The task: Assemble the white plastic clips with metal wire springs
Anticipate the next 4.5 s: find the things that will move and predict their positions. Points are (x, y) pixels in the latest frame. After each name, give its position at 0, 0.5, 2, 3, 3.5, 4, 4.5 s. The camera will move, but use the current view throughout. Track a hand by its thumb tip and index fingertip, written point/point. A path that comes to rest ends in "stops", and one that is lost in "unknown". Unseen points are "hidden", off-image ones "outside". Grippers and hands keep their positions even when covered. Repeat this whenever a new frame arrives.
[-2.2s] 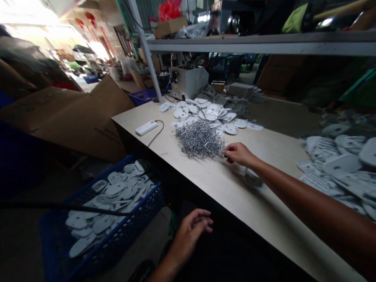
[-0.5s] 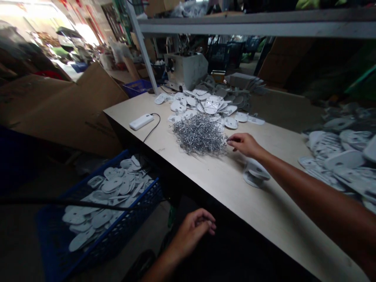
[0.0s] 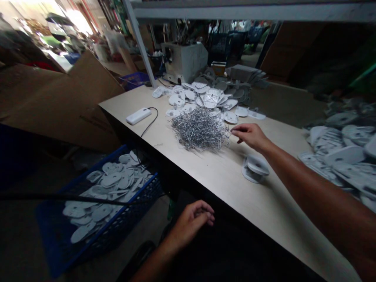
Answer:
metal wire spring: (229, 132) (229, 136) (231, 144) (250, 140) (250, 137) (263, 187) (260, 193)
left hand: (213, 213)/(214, 213) (207, 203)/(209, 203) (203, 166)/(206, 164) (209, 164)/(211, 163) (216, 167)/(215, 166) (260, 179)/(257, 186) (259, 194)/(252, 194)
right hand: (227, 137)/(228, 138) (227, 137)/(231, 138) (238, 139)/(238, 141) (261, 139)/(257, 139) (259, 135)/(255, 135) (276, 198)/(264, 190) (270, 199)/(266, 189)

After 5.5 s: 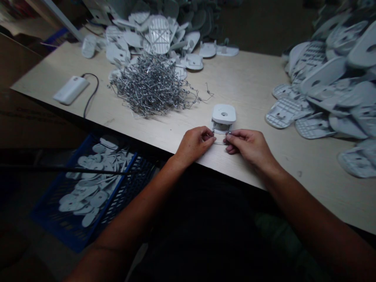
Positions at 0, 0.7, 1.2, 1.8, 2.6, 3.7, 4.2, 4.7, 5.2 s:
white plastic two-piece clip: (224, 118) (224, 118) (224, 118) (224, 118) (230, 138) (234, 136) (236, 140) (185, 150) (176, 154)
metal wire spring: (220, 139) (220, 138) (221, 137) (221, 134) (228, 153) hidden hidden hidden hidden
left hand: (214, 139)/(214, 138) (215, 135)/(216, 128) (215, 134)/(217, 128) (217, 131)/(217, 128) (222, 150)/(225, 131) (225, 142)/(228, 135) (216, 152)/(212, 134) (172, 176)/(189, 157) (165, 185)/(173, 163)
right hand: (224, 137)/(225, 138) (226, 138)/(226, 137) (227, 137)/(226, 137) (228, 133)/(229, 132) (235, 154)/(237, 150) (242, 146)/(240, 134) (242, 147)/(242, 135) (195, 166)/(200, 139) (172, 177)/(183, 152)

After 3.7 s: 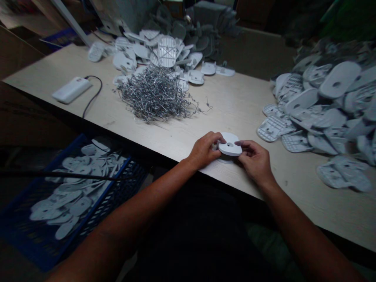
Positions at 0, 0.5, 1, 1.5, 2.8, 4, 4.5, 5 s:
white plastic two-piece clip: (230, 146) (229, 151) (177, 161) (167, 166) hidden hidden hidden hidden
left hand: (222, 151)/(224, 145) (214, 160)/(210, 143) (174, 179)/(188, 163) (167, 189)/(173, 168) (152, 174)/(165, 170) (170, 196)/(177, 190) (162, 129)/(167, 129) unknown
right hand: (236, 155)/(235, 145) (237, 157)/(237, 146) (197, 171)/(201, 146) (174, 181)/(183, 158) (215, 143)/(218, 139) (215, 142)/(217, 140) stops

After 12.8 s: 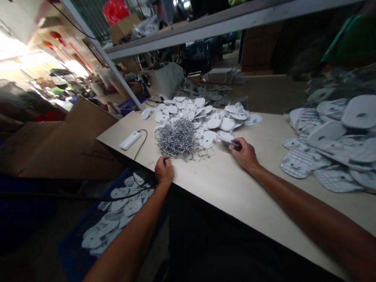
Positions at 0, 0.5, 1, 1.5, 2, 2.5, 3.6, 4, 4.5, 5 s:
white ribbed plastic clip half: (226, 139) (235, 141) (228, 151) (223, 194) (212, 215) (204, 207) (201, 199) (200, 193) (198, 194) (199, 198)
white grid-backed plastic clip half: (297, 164) (297, 164) (297, 164) (297, 164) (297, 164) (285, 166) (260, 162) (252, 167) (227, 187) (214, 193)
left hand: (166, 160)/(169, 158) (168, 163)/(169, 159) (191, 171)/(194, 170) (204, 182)/(221, 184) (206, 192)/(228, 194) (197, 189)/(215, 181) (192, 184)/(206, 174) (194, 182)/(202, 170) (193, 183)/(198, 172) (195, 186)/(199, 176)
right hand: (231, 145)/(232, 141) (238, 142)/(240, 139) (234, 149)/(234, 143) (228, 189)/(215, 177) (229, 190)/(223, 177) (279, 176)/(285, 164) (255, 148)/(257, 147) (243, 180)/(246, 153) (224, 201)/(220, 173) (210, 214)/(212, 178)

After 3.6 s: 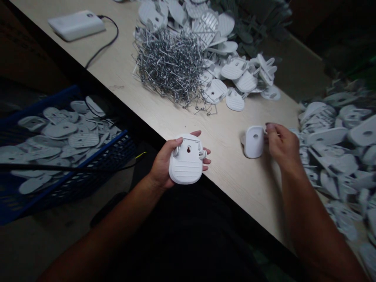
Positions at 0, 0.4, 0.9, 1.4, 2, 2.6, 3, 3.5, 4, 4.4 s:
white ribbed plastic clip half: (187, 160) (189, 153) (188, 154) (189, 159) (189, 163) (193, 151) (188, 139) (211, 144) (219, 145) (219, 145)
white grid-backed plastic clip half: (254, 142) (248, 144) (226, 156) (209, 159) (206, 165) (209, 147) (201, 132) (216, 136) (226, 135) (226, 135)
metal wire spring: (210, 110) (210, 110) (210, 110) (210, 110) (210, 110) (210, 110) (206, 112) (243, 112) (243, 166) (220, 163)
left hand: (184, 138)/(201, 133) (189, 137)/(200, 126) (189, 138)/(195, 126) (191, 143)/(196, 132) (190, 145)/(203, 137) (197, 146)/(196, 131) (194, 137)/(190, 124) (211, 149)/(210, 125) (225, 175)/(225, 168) (217, 163)/(215, 163)
right hand: (266, 126)/(264, 126) (235, 153)/(253, 128) (226, 173)/(224, 138) (198, 181)/(215, 140) (194, 189)/(211, 142) (213, 163)/(213, 126) (208, 115)/(208, 112) (247, 106)/(245, 111) (261, 154)/(257, 161) (231, 162)/(222, 162)

